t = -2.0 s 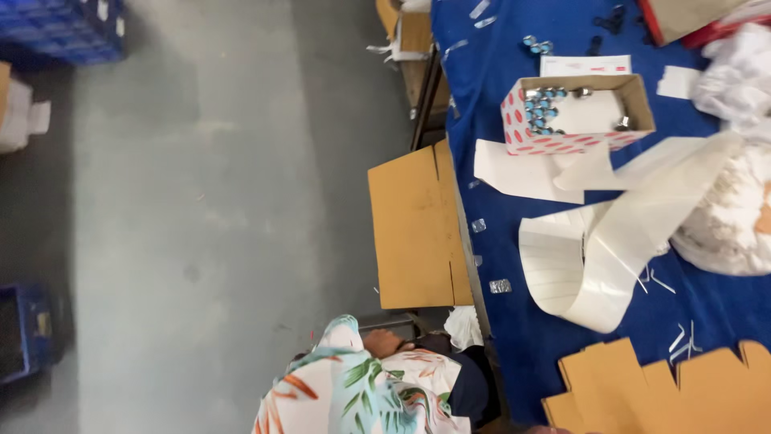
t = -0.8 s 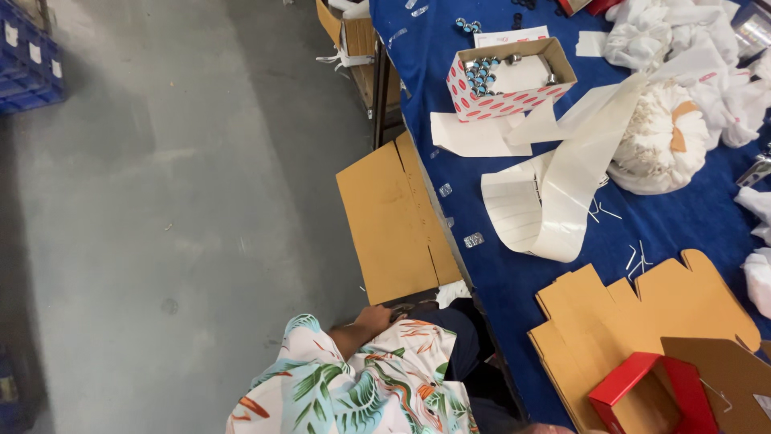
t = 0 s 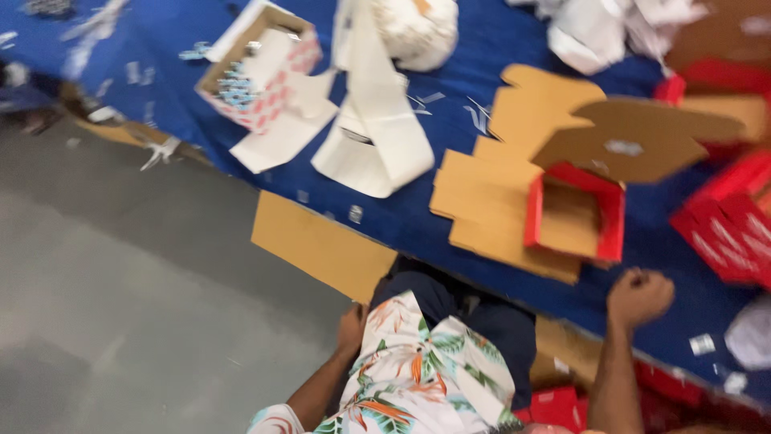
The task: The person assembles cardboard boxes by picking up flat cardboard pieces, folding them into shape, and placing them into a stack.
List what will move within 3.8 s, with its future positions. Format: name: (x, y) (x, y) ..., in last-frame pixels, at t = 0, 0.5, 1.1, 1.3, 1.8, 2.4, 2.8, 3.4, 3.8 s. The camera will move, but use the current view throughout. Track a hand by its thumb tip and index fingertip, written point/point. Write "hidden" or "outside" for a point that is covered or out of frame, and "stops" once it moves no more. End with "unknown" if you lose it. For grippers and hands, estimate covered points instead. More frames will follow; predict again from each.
red cardboard box with open lid: (576, 212) (576, 212) (625, 223) (622, 211) (585, 195) (613, 209) (630, 205) outside outside
left hand: (370, 302)/(367, 306) (463, 250)/(462, 241) (513, 199)/(504, 175) (505, 202)/(495, 175) (487, 198)/(474, 172) (483, 202)/(478, 178) (489, 198)/(484, 176) outside outside
right hand: (638, 269)/(640, 276) (624, 264)/(638, 254) (630, 242)/(649, 218) (641, 241)/(655, 216) (621, 227)/(635, 208) (602, 246)/(632, 228) (604, 248)/(600, 238) outside outside

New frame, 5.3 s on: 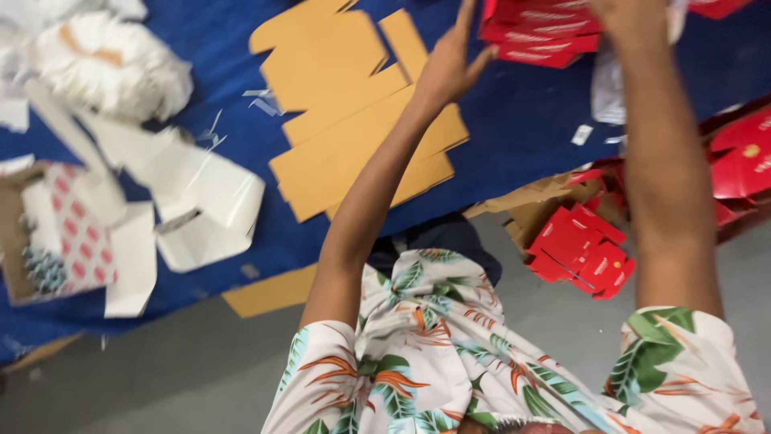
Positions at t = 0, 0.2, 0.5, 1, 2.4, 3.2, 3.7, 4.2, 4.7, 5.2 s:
small metal hex key: hidden hidden hidden (242, 126) hidden (321, 81) stops
left hand: (492, 46)/outside (395, 141)/(370, 105) (300, 168)/(270, 155) (247, 134)/(228, 120) (286, 94)/(287, 93) (315, 91)/(313, 88) stops

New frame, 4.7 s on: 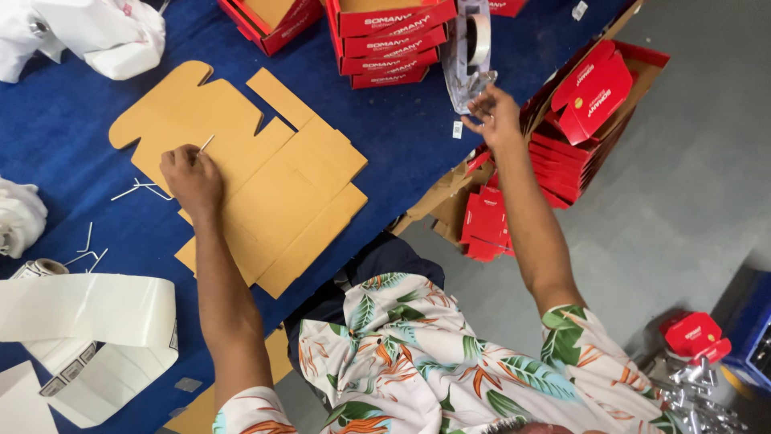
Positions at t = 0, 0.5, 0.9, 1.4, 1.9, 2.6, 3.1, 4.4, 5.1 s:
small metal hex key: (206, 143) (207, 145) (210, 143) (199, 147) (165, 167) (150, 179) stops
piece of clear tape: hidden (488, 88) (487, 103) (442, 114) (271, 163) (167, 174) (169, 173) (165, 177) (161, 170)
left hand: (202, 155)/(197, 152) (203, 157)/(198, 157) (204, 157)/(200, 155) (196, 156)/(194, 155) (178, 161)/(175, 162) (157, 144)/(175, 162) (169, 151)/(164, 153) (159, 154)/(106, 150) (189, 173)/(117, 142)
right hand: (489, 86)/(488, 95) (498, 87)/(493, 96) (489, 95)/(491, 106) (461, 108)/(445, 124) (297, 148)/(296, 156) (198, 159)/(202, 168) (182, 157)/(194, 137) (190, 173)/(198, 141) (190, 169)/(195, 138)

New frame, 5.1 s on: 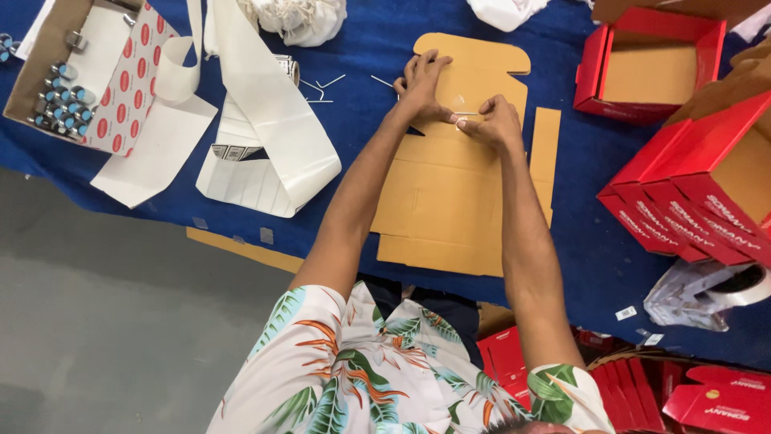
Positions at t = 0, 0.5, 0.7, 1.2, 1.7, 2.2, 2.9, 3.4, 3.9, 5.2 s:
long white strip of barcode labels: (270, 151) (270, 151) (270, 151) (270, 151) (270, 151) (288, 141) (308, 135) (312, 130) (284, 126) (286, 140)
small white barcode sticker: hidden hidden hidden hidden hidden hidden (308, 191) (303, 187) (429, 140) (469, 75)
left hand: (453, 126)/(449, 62) (453, 128)/(451, 63) (451, 129)/(449, 65) (451, 130)/(448, 66) (448, 122)/(441, 60) (338, 144)/(311, 122) (301, 165)/(312, 173) (301, 165)/(312, 181) (300, 158)/(273, 142) (427, 137)/(413, 109)
right hand: (459, 126)/(486, 114) (458, 112)/(488, 116) (468, 110)/(485, 116) (467, 110)/(483, 112) (462, 192)/(478, 174) (471, 192)/(486, 178) (319, 198)/(316, 180) (309, 188)/(310, 182) (437, 140)/(439, 136) (493, 80)/(494, 57)

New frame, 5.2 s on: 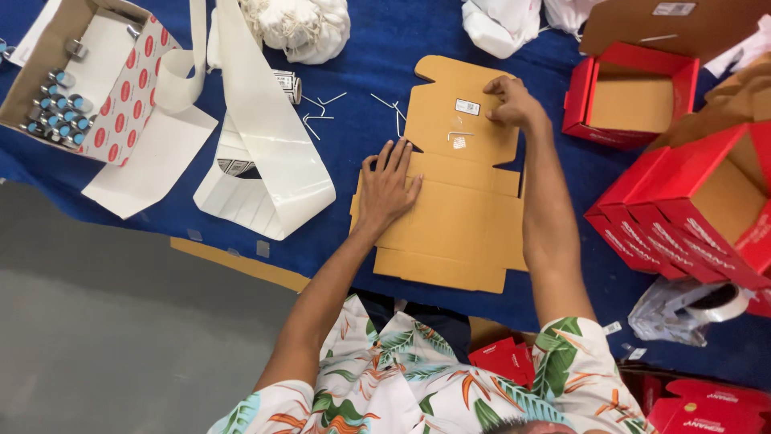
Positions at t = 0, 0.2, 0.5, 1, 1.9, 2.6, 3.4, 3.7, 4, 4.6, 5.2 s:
foldable brown and red cardboard box blank: (453, 187) (453, 187) (453, 187) (454, 205) (446, 213) (441, 208) (443, 210) (433, 210) (427, 208) (432, 200) (433, 203)
small metal hex key: (460, 134) (460, 134) (460, 134) (460, 134) hidden (449, 162) (450, 164) (450, 165) (443, 162) (445, 152) (448, 151)
small white barcode sticker: (467, 107) (467, 107) (467, 107) (467, 107) (454, 156) (458, 141) (459, 149) (462, 140) (459, 136) (460, 131) (465, 124)
left hand: (420, 175)/(405, 146) (423, 176)/(406, 146) (426, 178)/(410, 146) (415, 172)/(408, 153) (400, 258)/(407, 180) (405, 257)/(409, 181) (410, 256)/(409, 180) (407, 254)/(411, 176) (413, 259)/(412, 177) (428, 252)/(402, 184) (395, 194)/(396, 195)
right hand: (489, 110)/(491, 86) (475, 142)/(485, 120) (421, 291)/(437, 242) (446, 258)/(446, 252) (470, 253)/(470, 242) (504, 187)/(497, 182) (510, 164)/(527, 159) (448, 222)/(477, 191) (453, 218)/(457, 199) (472, 197)/(480, 181) (471, 202)/(489, 171)

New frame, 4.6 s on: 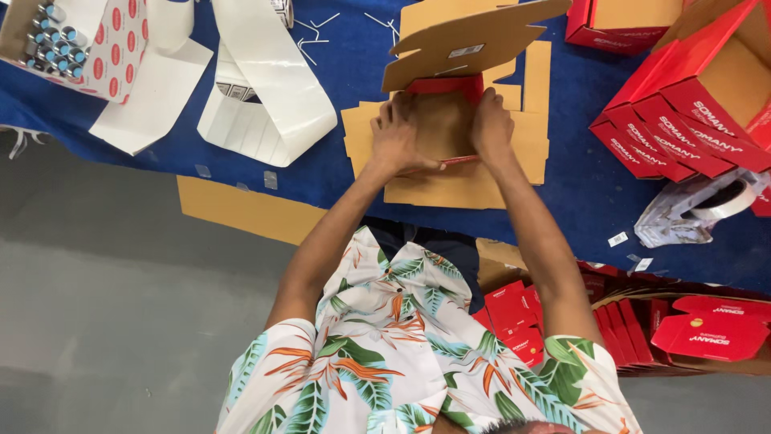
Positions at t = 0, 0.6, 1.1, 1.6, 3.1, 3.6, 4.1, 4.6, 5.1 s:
foldable brown and red cardboard box blank: (441, 118) (443, 120) (451, 118) (454, 121) (464, 121) (577, 108) outside outside outside
small metal hex key: (452, 69) (455, 66) (459, 67) (461, 71) (484, 70) (601, 36) hidden hidden hidden
small white barcode sticker: (465, 51) (470, 42) (477, 44) (477, 50) (499, 50) hidden hidden hidden hidden
left hand: (440, 170)/(409, 103) (403, 112)/(405, 115) (398, 122)/(405, 110) (380, 118)/(364, 100) (446, 110)/(435, 74) (526, 89)/(533, 40) outside outside outside
right hand: (481, 119)/(488, 100) (481, 120)/(498, 86) (416, 146)/(419, 130) (419, 148)/(410, 111) (482, 148)/(491, 144) (608, 151)/(640, 133) outside outside outside

